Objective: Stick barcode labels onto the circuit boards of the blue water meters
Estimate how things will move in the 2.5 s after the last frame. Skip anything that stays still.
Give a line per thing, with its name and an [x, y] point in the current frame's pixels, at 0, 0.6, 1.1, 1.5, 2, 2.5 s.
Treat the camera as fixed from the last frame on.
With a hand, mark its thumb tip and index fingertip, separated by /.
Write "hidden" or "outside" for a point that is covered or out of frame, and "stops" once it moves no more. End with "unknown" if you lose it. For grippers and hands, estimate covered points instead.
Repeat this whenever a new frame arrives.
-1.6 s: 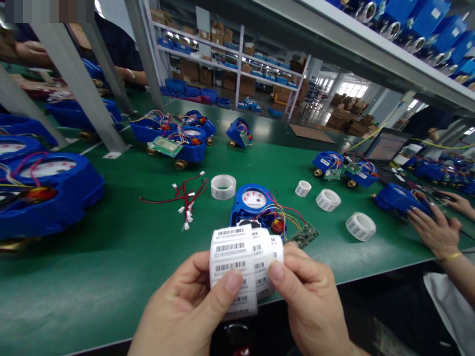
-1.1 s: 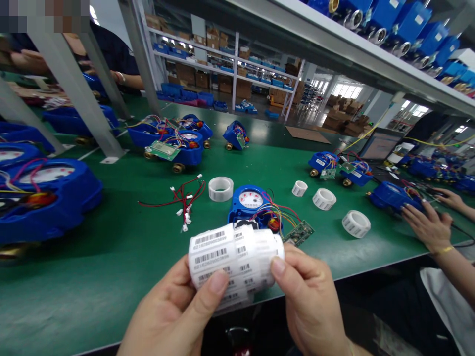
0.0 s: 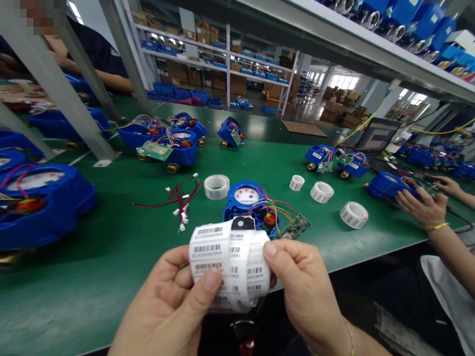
large barcode label roll: [229, 265] [223, 266] [220, 272] [224, 275] [229, 271] [223, 282]
left hand: [229, 266]/[206, 246] [229, 266]/[220, 249] [221, 269]/[215, 242] [221, 267]/[204, 230] [229, 270]/[196, 248] [216, 261]/[169, 227]
right hand: [262, 246]/[262, 282] [253, 295]/[242, 271] [247, 286]/[252, 286] [262, 253]/[270, 263] [257, 236]/[258, 241] [244, 332]/[279, 252]

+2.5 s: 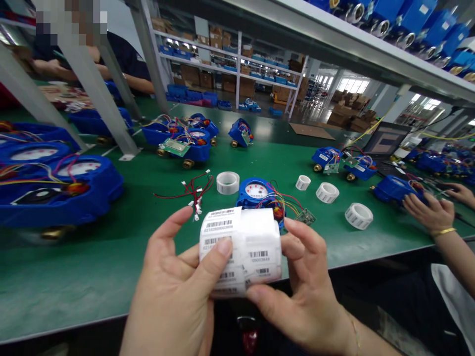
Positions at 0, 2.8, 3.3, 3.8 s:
large barcode label roll: [240, 251] [198, 283] [160, 239] [149, 228]
white barcode label: hidden [209, 323] [280, 274] [323, 218]
left hand: [235, 233]/[195, 207] [196, 275]/[191, 254] unknown
right hand: [256, 295]/[288, 228] [236, 339]/[221, 355] [299, 273]/[295, 291] [328, 218]/[331, 223]

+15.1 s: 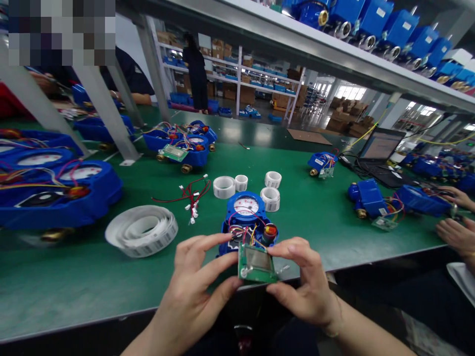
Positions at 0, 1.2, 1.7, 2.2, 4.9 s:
green circuit board: [257, 264] [280, 215] [278, 222] [247, 260] [250, 262]
left hand: [229, 269]/[240, 255] [264, 227]/[264, 200] [252, 238]/[240, 207] unknown
right hand: [269, 290]/[287, 249] [295, 224]/[281, 225] [292, 239]/[287, 224] [265, 275]/[270, 254] unknown

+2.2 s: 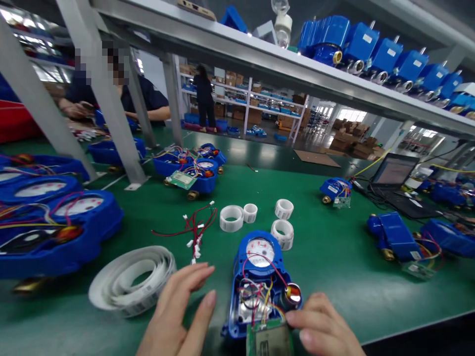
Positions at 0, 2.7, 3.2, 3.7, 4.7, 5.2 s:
medium barcode label roll: [232, 218] [234, 229] [198, 349] hidden hidden hidden

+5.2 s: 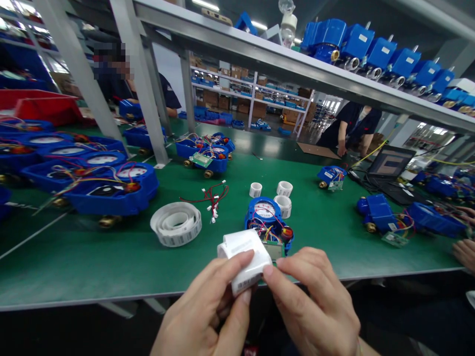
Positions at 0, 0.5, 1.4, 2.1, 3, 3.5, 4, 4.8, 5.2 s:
green circuit board: [273, 253] [273, 253] [273, 253] [289, 224] [299, 220] [301, 221] [293, 200] [286, 198] [286, 198]
medium barcode label roll: [245, 260] [209, 244] [221, 214] stops
white barcode label: hidden [273, 304] [338, 235] [309, 206] [299, 246] [299, 247] [285, 265] [270, 253] [269, 252]
left hand: [246, 289]/[254, 257] [217, 275]/[219, 241] [229, 261]/[224, 234] [273, 207]/[271, 212] [292, 205]/[279, 210] [291, 204]/[279, 209] [275, 193]/[274, 199] [266, 197]/[266, 201] [266, 196]/[267, 198]
right hand: [281, 284]/[264, 273] [309, 298]/[293, 307] [300, 270]/[335, 244] [307, 231]/[311, 215] [303, 240]/[315, 252] [303, 242]/[316, 253] [293, 271]/[295, 271] [275, 256]/[276, 255] [279, 255]/[279, 258]

